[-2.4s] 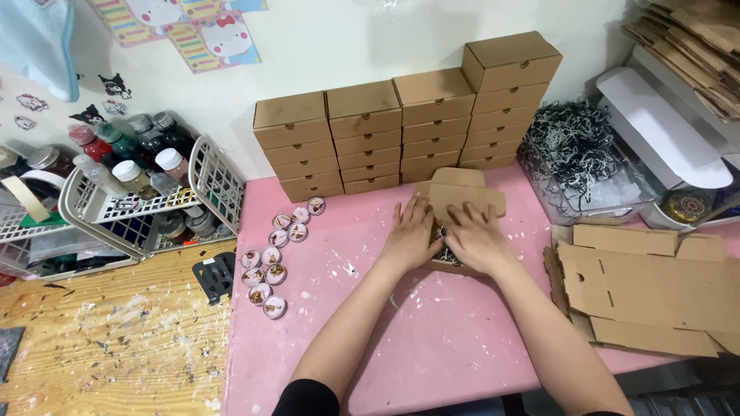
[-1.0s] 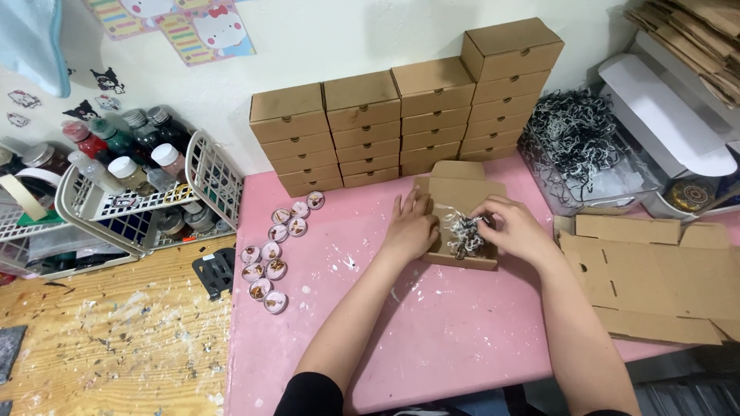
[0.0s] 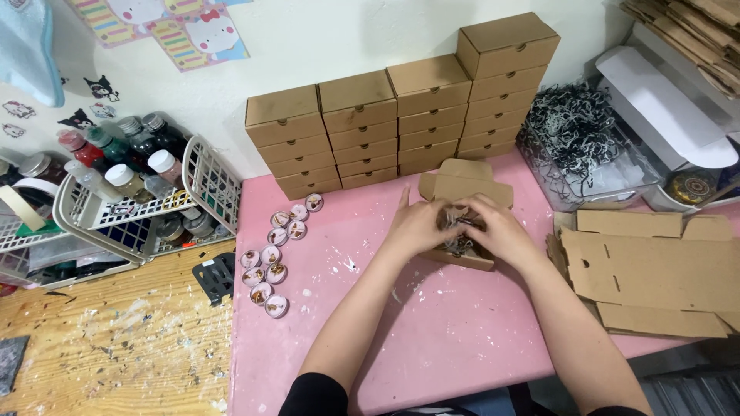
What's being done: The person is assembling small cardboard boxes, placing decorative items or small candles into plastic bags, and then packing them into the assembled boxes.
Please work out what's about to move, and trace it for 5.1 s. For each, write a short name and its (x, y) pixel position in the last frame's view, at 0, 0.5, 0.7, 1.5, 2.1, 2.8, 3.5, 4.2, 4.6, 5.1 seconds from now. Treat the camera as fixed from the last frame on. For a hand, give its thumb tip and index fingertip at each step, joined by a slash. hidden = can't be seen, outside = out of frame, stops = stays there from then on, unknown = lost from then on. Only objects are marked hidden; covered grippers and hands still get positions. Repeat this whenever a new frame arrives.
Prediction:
small brown cardboard box: (461, 237) (462, 238) (462, 240) (461, 241) (457, 236) (463, 234) (451, 224) (447, 237) stops
small clear plastic bag: hidden hidden hidden hidden hidden (568, 179) (593, 152) (429, 217) (384, 238) (378, 234)
left hand: (461, 231)/(450, 209) (453, 243)/(452, 238) (441, 235)/(446, 234) (436, 232)/(445, 232) (442, 220)/(431, 212) (437, 229)/(425, 218) (510, 243)/(508, 216) (419, 219)/(422, 206) (365, 234)/(372, 231) (360, 230)/(364, 230)
right hand: (462, 229)/(455, 207) (480, 238)/(463, 237) (486, 237)/(473, 242) (488, 236)/(460, 237) (580, 169)/(570, 160) (584, 187)/(581, 168) (575, 174)/(627, 132) (450, 208)/(445, 198) (470, 211)/(470, 230) (464, 230)/(473, 241)

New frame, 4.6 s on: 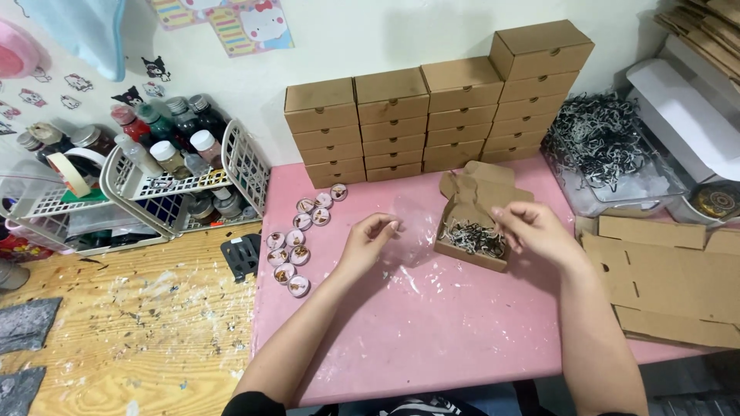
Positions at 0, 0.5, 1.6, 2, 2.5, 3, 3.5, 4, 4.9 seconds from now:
clump of black and white shredded paper: (474, 238) (474, 238) (463, 236) (468, 239) (468, 239) (468, 239) (460, 237) (454, 233) (454, 233)
small clear plastic bag: (413, 231) (405, 228) (400, 239) (418, 246) (411, 242) (403, 236) (405, 236) (405, 234) (417, 233)
thin black paper strand: hidden (318, 252) (318, 252) (318, 252) (331, 233) (475, 223) hidden hidden hidden
left hand: (394, 225)/(401, 223) (388, 223)/(392, 223) (389, 240)/(384, 232) (398, 248)/(392, 232) (392, 246)/(386, 227) (385, 232)/(385, 225) (390, 229)/(390, 221) (388, 223)/(383, 215) (405, 231)/(401, 217)
right hand: (500, 209)/(498, 228) (492, 228)/(500, 240) (468, 223)/(471, 218) (324, 265)/(318, 245) (334, 234)/(337, 228) (483, 233)/(485, 224) (458, 225)/(468, 216) (447, 210)/(439, 196) (431, 239)/(434, 213)

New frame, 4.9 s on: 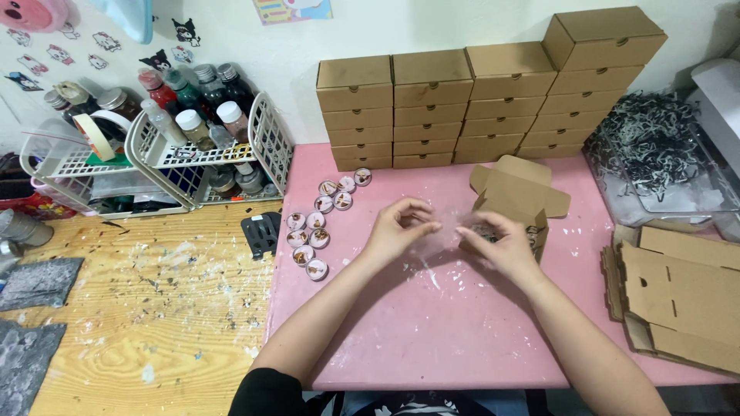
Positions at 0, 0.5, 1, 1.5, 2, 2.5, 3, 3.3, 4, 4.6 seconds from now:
small clear plastic bag: (447, 231) (448, 275) (430, 291) (431, 288) (446, 272) (445, 289) (447, 292) (450, 289) (463, 271) (482, 263)
small round decorated candle: (363, 177) (363, 177) (363, 177) (363, 177) (363, 177) (363, 177) (367, 179) (379, 178) (493, 205) (486, 220)
left hand: (435, 228)/(432, 213) (432, 250)/(439, 222) (441, 278)/(439, 247) (445, 266)/(445, 254) (438, 248)/(437, 240) (427, 268)/(429, 266) (429, 276)/(426, 273) (427, 275)/(428, 270) (447, 249)/(450, 250) (470, 253)/(477, 245)
right hand: (461, 238)/(466, 211) (471, 236)/(477, 193) (452, 285)/(451, 277) (455, 265)/(459, 263) (454, 270)/(445, 230) (389, 205)/(391, 184) (363, 189)/(377, 172) (377, 192)/(381, 171) (498, 222)/(498, 192) (499, 231)/(493, 207)

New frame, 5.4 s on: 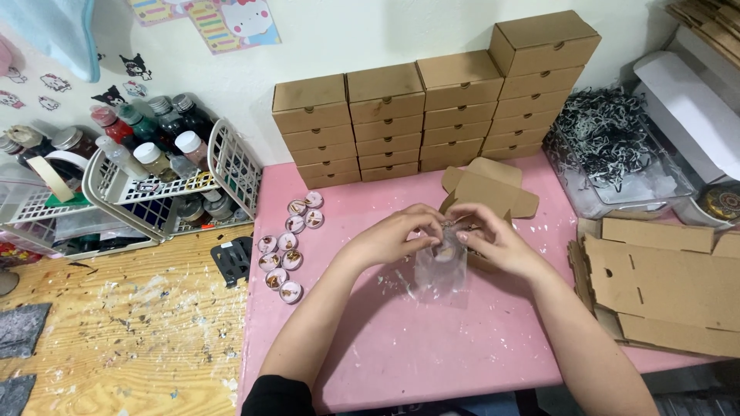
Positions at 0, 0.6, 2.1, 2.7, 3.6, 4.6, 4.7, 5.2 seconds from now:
small brown cardboard box: (478, 231) (478, 231) (471, 236) (471, 242) (464, 234) (447, 215) stops
small clear plastic bag: (442, 269) (452, 227) (468, 241) (469, 241) (463, 234) (444, 217) stops
small round decorated candle: (445, 248) (452, 226) (460, 238) (461, 242) (455, 236) (437, 219) (434, 219) hidden
left hand: (435, 246)/(438, 242) (443, 219)/(445, 213) (431, 234)/(441, 210) (455, 273)/(426, 204) (453, 267)/(429, 207) (437, 240)/(408, 187) (434, 238)/(404, 190) (434, 239)/(403, 197)
right hand: (459, 236)/(450, 212) (470, 220)/(459, 217) (462, 226)/(457, 214) (496, 212)/(501, 222) (493, 199)/(495, 191) (475, 215)/(478, 195) (471, 220)/(476, 196) (480, 202)/(467, 201)

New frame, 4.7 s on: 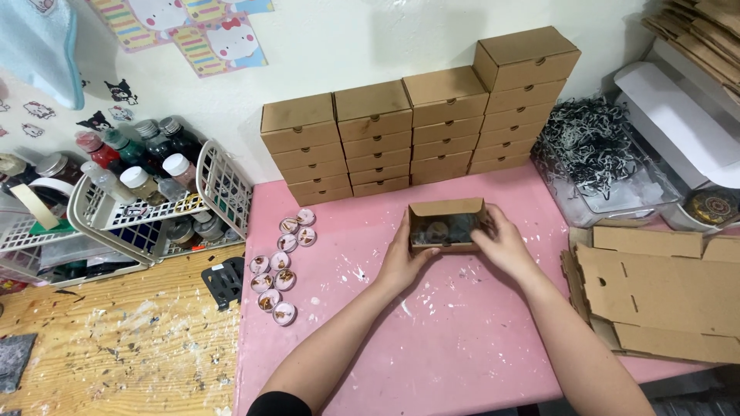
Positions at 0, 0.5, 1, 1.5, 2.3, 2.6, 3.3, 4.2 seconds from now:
small brown cardboard box: (446, 228) (446, 230) (446, 229) (446, 228) (444, 207) (444, 203) (469, 209) (514, 179)
left hand: (438, 251)/(406, 204) (438, 252)/(404, 210) (428, 235)/(413, 211) (421, 230)/(414, 216) (415, 225)/(403, 198) (413, 224)/(399, 196) (441, 262)/(438, 223) (496, 234)/(482, 190)
right hand: (474, 232)/(478, 207) (483, 214)/(469, 212) (462, 240)/(464, 211) (470, 229)/(465, 215) (479, 217)/(480, 192) (485, 211)/(483, 190) (503, 204)/(502, 192) (523, 197)/(536, 180)

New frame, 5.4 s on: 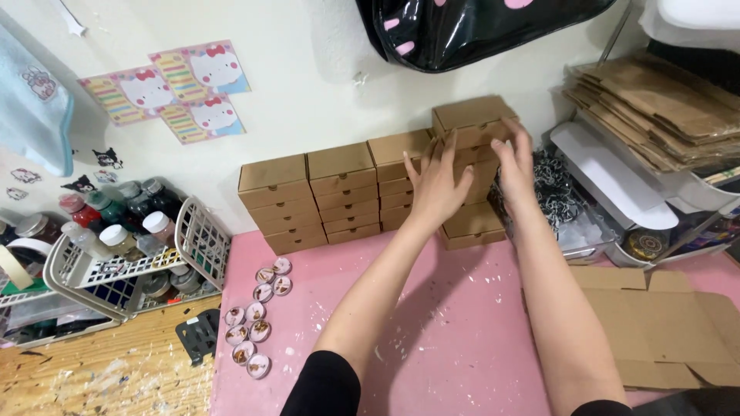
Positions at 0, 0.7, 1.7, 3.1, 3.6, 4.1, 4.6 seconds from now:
small brown cardboard box: (475, 122) (411, 233) (402, 227) (402, 227) (402, 227) (402, 227) hidden
flat brown cardboard box blank: (659, 326) (659, 326) (659, 326) (417, 288) (407, 307) (404, 309) (396, 299)
left hand: (470, 170)/(451, 129) (420, 275)/(390, 243) (449, 276)/(427, 240) (391, 336)/(371, 258) (390, 346)/(369, 323) (386, 340)/(375, 319) (382, 330)/(370, 310)
right hand: (495, 143)/(504, 116) (426, 259)/(441, 239) (456, 240)/(471, 212) (411, 354)/(401, 335) (416, 348)/(407, 346) (452, 360)/(437, 288) (456, 367)/(431, 300)

